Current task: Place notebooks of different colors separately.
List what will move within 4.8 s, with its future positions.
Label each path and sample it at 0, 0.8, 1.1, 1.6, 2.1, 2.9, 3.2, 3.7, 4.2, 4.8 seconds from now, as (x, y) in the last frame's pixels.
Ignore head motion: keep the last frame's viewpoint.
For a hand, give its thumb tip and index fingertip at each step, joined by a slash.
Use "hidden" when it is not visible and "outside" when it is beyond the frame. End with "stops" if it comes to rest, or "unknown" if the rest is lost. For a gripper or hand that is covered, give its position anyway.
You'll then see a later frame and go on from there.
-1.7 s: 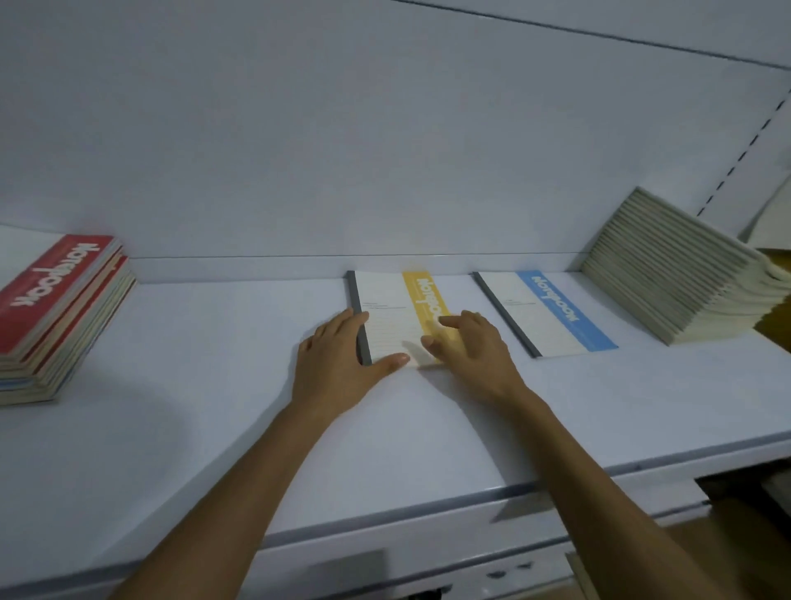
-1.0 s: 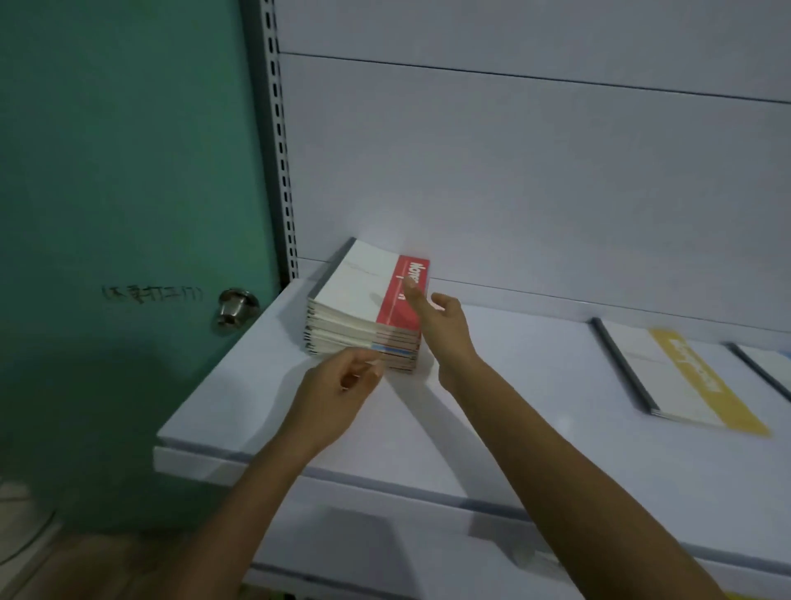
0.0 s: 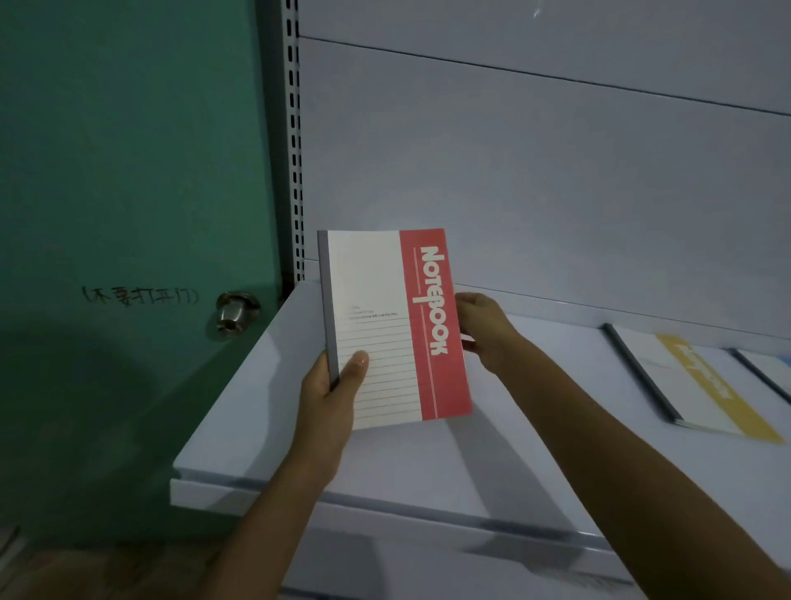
red-striped notebook: (393, 328) (534, 362) (541, 360) (567, 367) stops
blue-striped notebook: (528, 278) (723, 305) (779, 329) outside (781, 404) outside stops
yellow-striped notebook: hidden (383, 294) (383, 294) (383, 294) (383, 294) (383, 294) (383, 294) (383, 294) (436, 329) (392, 313)
left hand: (367, 356)/(368, 337) (516, 372)/(510, 344) (519, 365)/(519, 330) (694, 397)/(683, 374) (780, 442)/(760, 397) (790, 433)/(772, 399) (686, 430)/(647, 392) (433, 389)/(426, 371) (384, 365)/(400, 366) (356, 365)/(369, 345)
right hand: (435, 291)/(445, 299) (765, 350)/(786, 315) outside outside outside outside (692, 343)/(675, 343) (449, 325)/(463, 311) (457, 346)/(466, 336) (494, 280)/(466, 295)

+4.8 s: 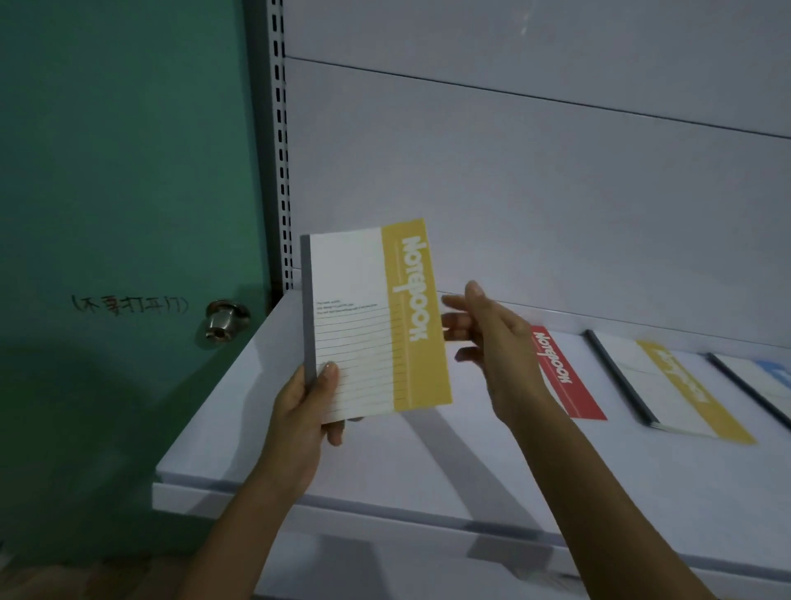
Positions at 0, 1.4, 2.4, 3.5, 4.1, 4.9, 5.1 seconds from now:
yellow-striped notebook: (374, 319) (578, 351) (657, 377) (670, 384) stops
red-striped notebook: hidden (596, 270) (546, 369) (576, 367) (541, 375) stops
red-striped notebook: hidden (377, 304) (377, 304) (377, 304) (377, 304) (428, 329) (409, 318)
left hand: (336, 368)/(350, 349) (550, 375)/(536, 330) (511, 361)/(489, 327) (587, 415)/(558, 380) (433, 375)/(423, 359) (372, 356)/(392, 365) (377, 358)/(392, 366)
right hand: (467, 285)/(443, 301) (677, 379)/(644, 368) (730, 380)/(730, 375) (638, 380)/(628, 376) (445, 317)/(457, 307) (459, 341)/(460, 337) (447, 321)/(441, 319)

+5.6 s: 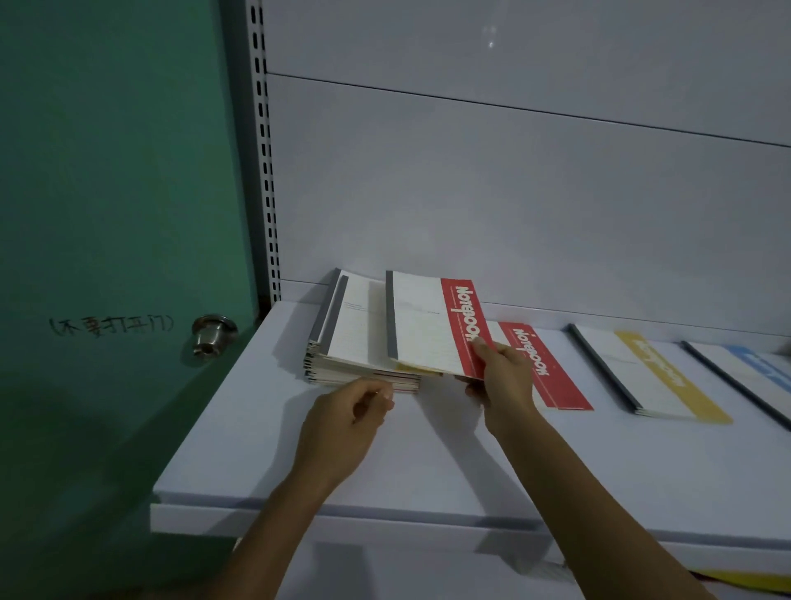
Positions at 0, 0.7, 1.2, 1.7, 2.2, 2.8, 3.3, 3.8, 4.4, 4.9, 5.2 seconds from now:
red-striped notebook: (436, 324) (528, 337) (529, 350) (539, 334) (576, 364) (536, 358) (527, 361) stops
yellow-striped notebook: hidden (383, 324) (413, 330) (409, 346) (446, 334) (460, 320) (602, 346) (623, 367) (625, 371) (642, 372) (642, 372)
red-striped notebook: hidden (374, 280) (364, 272) (333, 321) (340, 322) stops
left hand: (386, 390)/(395, 388) (391, 340)/(406, 352) (418, 376)/(421, 355) (418, 375)/(417, 365) (453, 380)/(453, 356) (478, 362)/(470, 332) (644, 379)/(626, 354) (684, 417)/(664, 393) (672, 417)/(640, 373) (563, 385)/(539, 366) (411, 367)/(406, 360)
right hand: (476, 337)/(472, 341) (572, 349)/(567, 352) (569, 357)/(566, 359) (583, 354)/(579, 354) (626, 391)/(619, 390) (556, 363)/(573, 357) (660, 364)/(659, 345) (683, 377)/(681, 354) (688, 379)/(686, 370) (590, 370)/(580, 364) (453, 361)/(443, 349)

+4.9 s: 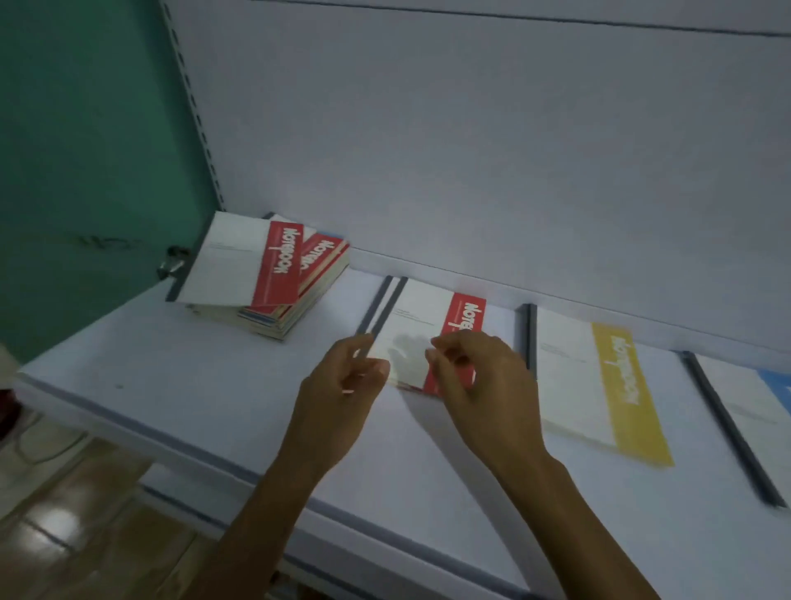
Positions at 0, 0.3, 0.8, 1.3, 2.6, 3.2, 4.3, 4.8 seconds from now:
red-striped notebook: (241, 261) (241, 261) (228, 290) (213, 274) (430, 329) (419, 339) (418, 329) (417, 326)
red-striped notebook: (315, 254) (315, 254) (315, 254) (320, 255) (446, 248) hidden hidden hidden
left hand: (390, 362)/(378, 336) (227, 310)/(232, 303) (148, 284)/(187, 283) (155, 303)/(163, 280) (383, 321)/(375, 287) (378, 312)/(382, 325) (382, 370)/(366, 321) (382, 365)/(364, 331)
right hand: (430, 351)/(434, 344) (256, 311)/(277, 299) (170, 340)/(207, 300) (271, 263)/(327, 264) (452, 311)/(452, 307) (396, 364)/(431, 323) (426, 377)/(443, 341) (426, 371)/(448, 339)

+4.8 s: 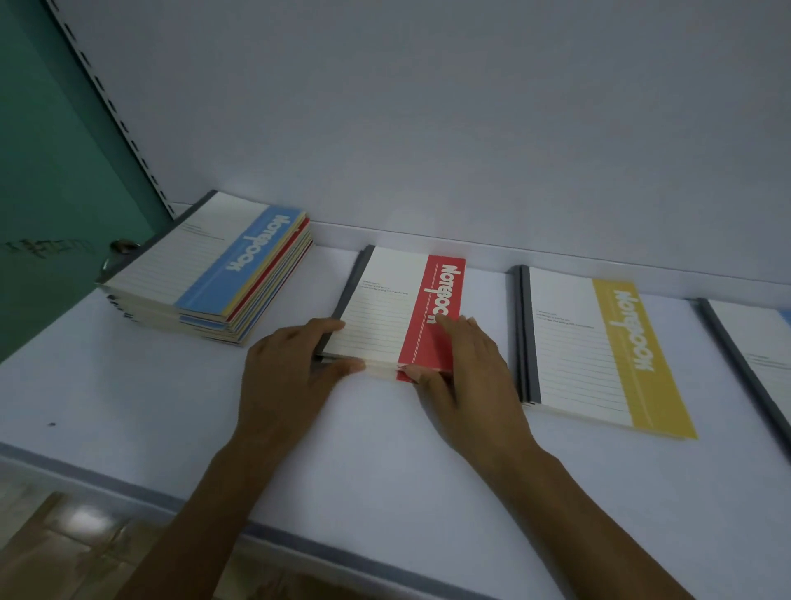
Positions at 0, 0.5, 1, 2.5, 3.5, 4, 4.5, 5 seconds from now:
blue-striped notebook: (208, 254) (208, 254) (213, 279) (335, 282) (768, 359) outside (760, 374) (787, 373)
yellow-striped notebook: hidden hidden (173, 208) (143, 187) (615, 330) (585, 348) (611, 355) (599, 346)
left hand: (360, 360)/(336, 322) (316, 354)/(318, 323) (158, 330)/(167, 309) (110, 244)/(82, 198) (578, 346)/(564, 301) (545, 357)/(523, 333) (634, 391)/(588, 348) (645, 431)/(615, 382)
right hand: (408, 365)/(433, 321) (342, 347)/(376, 315) (214, 312)/(231, 320) (268, 349)/(303, 315) outside outside outside outside

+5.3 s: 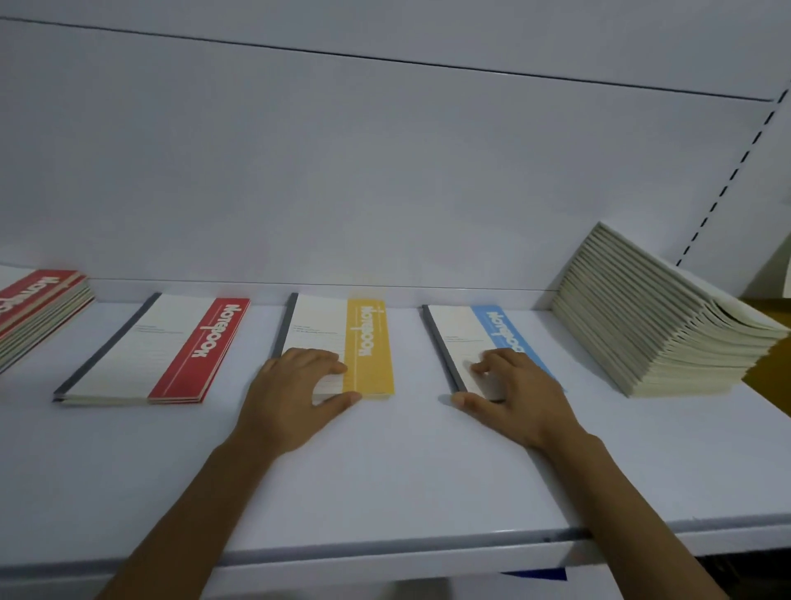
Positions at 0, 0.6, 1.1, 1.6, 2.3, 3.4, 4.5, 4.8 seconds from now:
blue-striped notebook: (484, 350) (481, 328) stops
red-striped notebook: (27, 294) (27, 294) (27, 294) (46, 366) (106, 376) (167, 370) stops
blue-striped notebook: hidden hidden hidden outside outside outside outside (545, 407)
left hand: (357, 393)/(343, 366) (282, 385)/(279, 342) outside outside outside outside outside/(421, 592) (501, 435)/(484, 402)
right hand: (454, 394)/(476, 371) (346, 363)/(365, 339) outside outside (21, 379)/(50, 369) outside outside (640, 471)/(630, 453)

